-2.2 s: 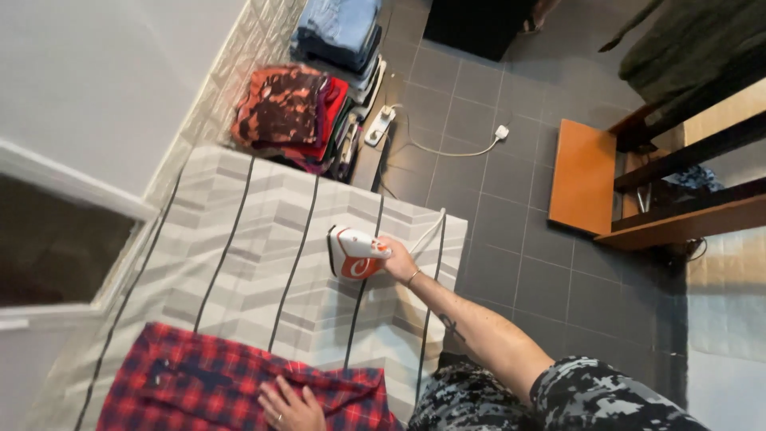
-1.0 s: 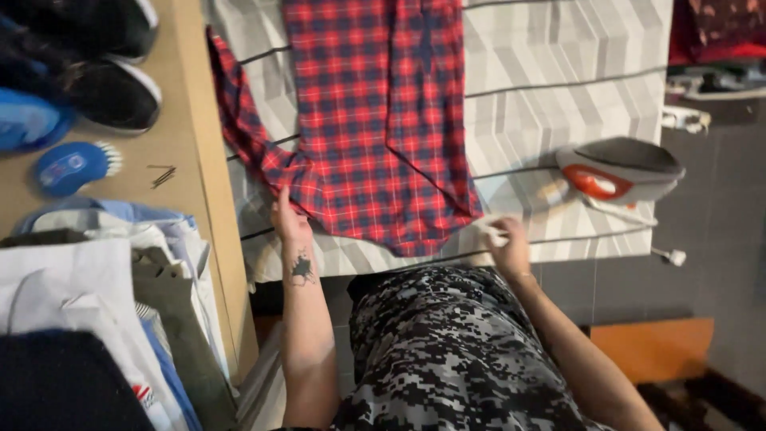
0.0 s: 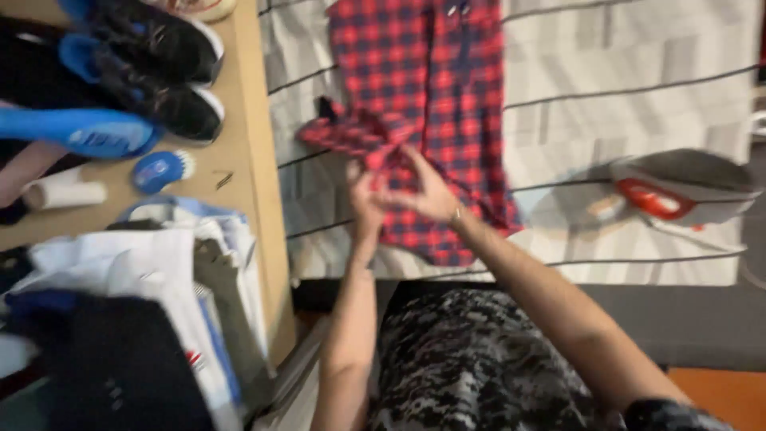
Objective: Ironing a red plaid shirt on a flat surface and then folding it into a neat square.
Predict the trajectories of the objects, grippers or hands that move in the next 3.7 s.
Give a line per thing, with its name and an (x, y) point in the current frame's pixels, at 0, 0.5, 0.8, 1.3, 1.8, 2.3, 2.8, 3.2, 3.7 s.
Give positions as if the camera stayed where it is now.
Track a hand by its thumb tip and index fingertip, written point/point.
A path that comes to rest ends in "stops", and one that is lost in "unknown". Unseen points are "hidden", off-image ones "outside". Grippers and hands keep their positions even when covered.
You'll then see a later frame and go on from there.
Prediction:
red plaid shirt: (419, 108) (413, 120) (421, 108) (441, 106) (441, 109) (435, 95) (427, 96) (399, 52) (410, 94)
left hand: (382, 180)/(378, 174) (348, 98)/(331, 91) (357, 72)/(354, 75) (395, 48)/(396, 62) (401, 45)/(402, 61) (375, 99)/(371, 99) (364, 152)/(358, 147) (409, 105)/(415, 82) (429, 201)/(424, 181)
right hand: (387, 202)/(401, 153) (348, 209)/(341, 179) (321, 216)/(318, 194) (391, 195)/(389, 182) (454, 182)/(461, 172) (440, 206)/(471, 192) (396, 191)/(411, 131) (419, 140)/(419, 125) (489, 0)/outside

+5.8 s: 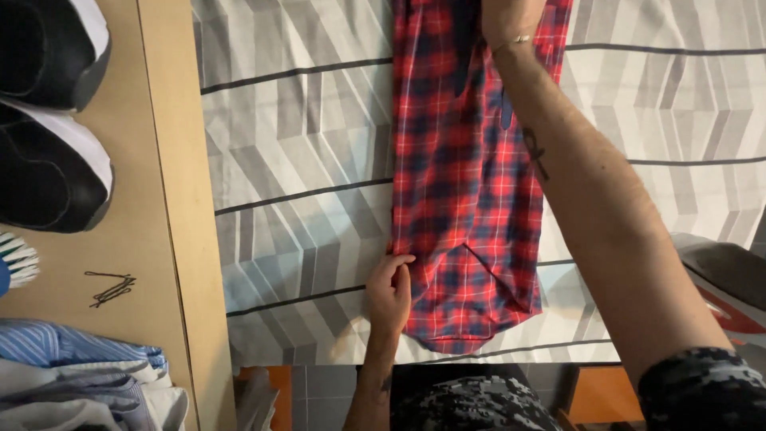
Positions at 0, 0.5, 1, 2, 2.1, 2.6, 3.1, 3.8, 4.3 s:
white and orange iron: (726, 293) (726, 293) (726, 293) (726, 293) (726, 293) (726, 293) (726, 293) (728, 292) (742, 317)
left hand: (402, 265)/(414, 256) (413, 271)/(413, 259) (419, 279)/(408, 257) (460, 224)/(438, 179) (457, 226)/(435, 180) (444, 246)/(418, 202) (423, 303)/(424, 273) (424, 340)/(419, 308) (410, 349)/(416, 319)

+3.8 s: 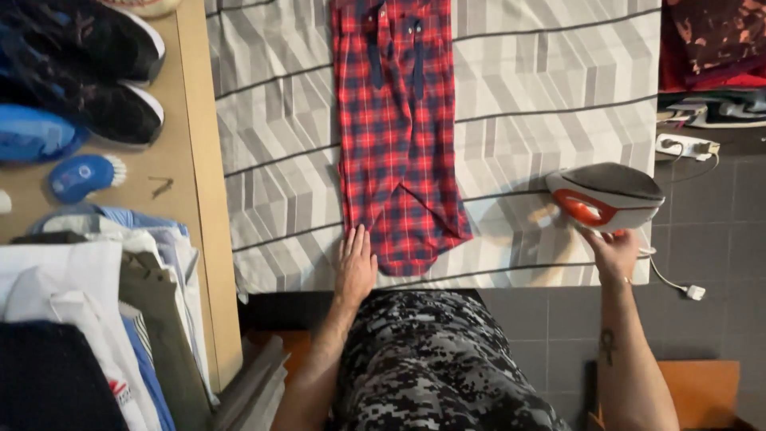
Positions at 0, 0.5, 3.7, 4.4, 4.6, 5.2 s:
white and orange iron: (607, 198) (585, 195) (377, 121) (365, 109) (363, 99) (378, 157)
left hand: (373, 257)/(366, 230) (364, 265)/(365, 240) (376, 385)/(418, 405) (363, 253)/(358, 230) (364, 253)/(361, 231) (358, 250)/(359, 231)
right hand: (581, 224)/(601, 215) (584, 218)/(600, 214) (363, 114)/(369, 109) (347, 101)/(366, 99) (338, 93)/(358, 88) (362, 153)/(374, 148)

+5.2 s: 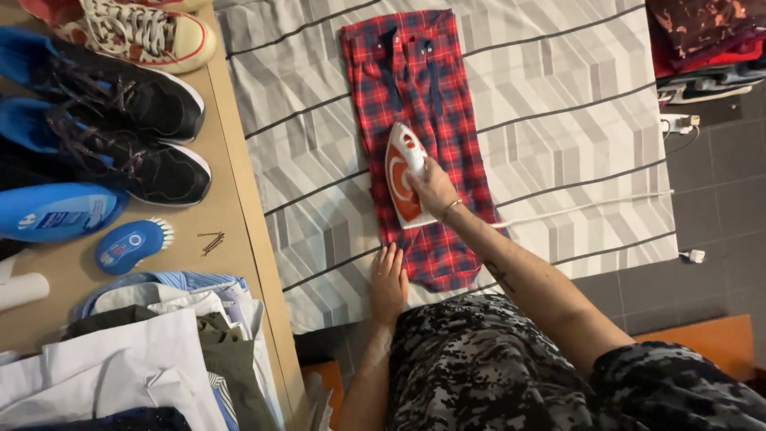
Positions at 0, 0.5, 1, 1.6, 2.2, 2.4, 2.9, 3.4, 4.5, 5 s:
white and orange iron: (409, 175) (410, 121) (413, 149) (407, 172) (405, 216) (406, 218) (415, 187) (402, 201) (391, 145) (377, 99)
left hand: (404, 269)/(402, 250) (403, 269)/(402, 250) (402, 270)/(401, 250) (402, 272)/(401, 254) (374, 285)/(374, 274) (369, 283)/(369, 276) (392, 277)/(389, 254) (387, 289)/(386, 270) (401, 262)/(396, 242) (401, 261)/(396, 239)
right hand: (402, 174)/(410, 167) (400, 119)/(416, 109) (405, 149)/(414, 145) (398, 181)/(410, 160) (397, 229)/(409, 200) (399, 233)/(409, 205) (411, 191)/(427, 171) (392, 214)/(408, 189) (382, 148)/(394, 126) (375, 92)/(390, 80)

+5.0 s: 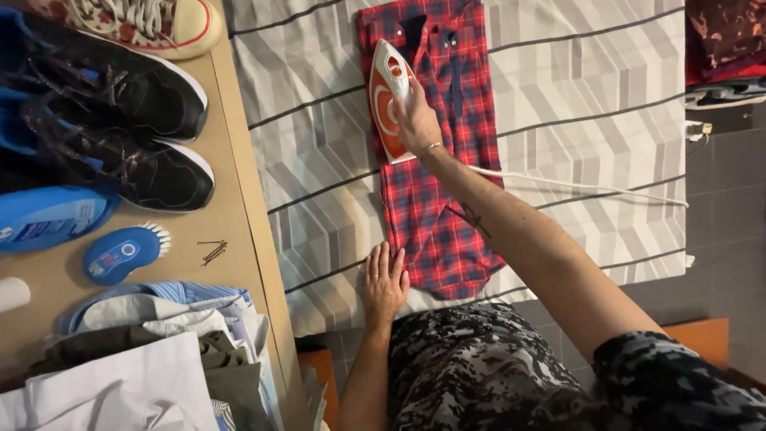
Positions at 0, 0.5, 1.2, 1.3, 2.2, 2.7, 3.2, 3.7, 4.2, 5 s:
white and orange iron: (394, 102) (386, 71) (424, 128) (431, 148) (436, 116) (435, 186) (431, 211) (456, 245) (479, 219) (457, 143)
left hand: (407, 272)/(403, 250) (407, 271)/(403, 248) (409, 271)/(406, 249) (409, 271)/(407, 249) (409, 273)/(406, 251) (409, 275)/(401, 255) (388, 286)/(383, 272) (406, 288)/(413, 279) (422, 281)/(427, 262) (420, 273)/(421, 251)
right hand: (394, 95)/(409, 81) (387, 54)/(389, 46) (430, 129)/(431, 107) (434, 148)/(437, 128) (438, 109)/(442, 99) (434, 194)/(434, 162) (436, 229)/(424, 200) (455, 256)/(457, 227) (484, 219)/(491, 195) (459, 134)/(472, 122)

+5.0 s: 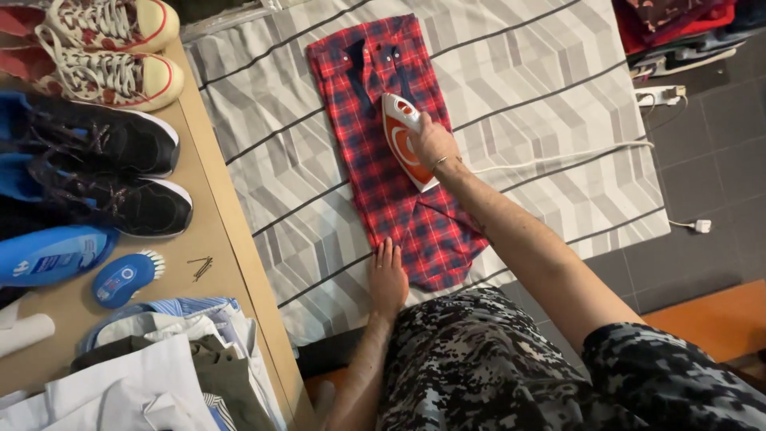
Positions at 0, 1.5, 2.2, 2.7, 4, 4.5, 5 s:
white and orange iron: (410, 141) (462, 180) (441, 108) (441, 70) (594, 137) (621, 172) (601, 169)
left hand: (401, 268)/(398, 246) (414, 276)/(403, 251) (412, 278)/(405, 252) (406, 275)/(404, 250) (418, 273)/(420, 263) (421, 308)/(419, 299) (416, 324)/(406, 319)
right hand: (409, 133)/(420, 121) (455, 180)/(472, 167) (438, 101)/(452, 93) (441, 61)/(454, 54) (596, 162)/(611, 146) (628, 199)/(639, 184) (596, 189)/(608, 174)

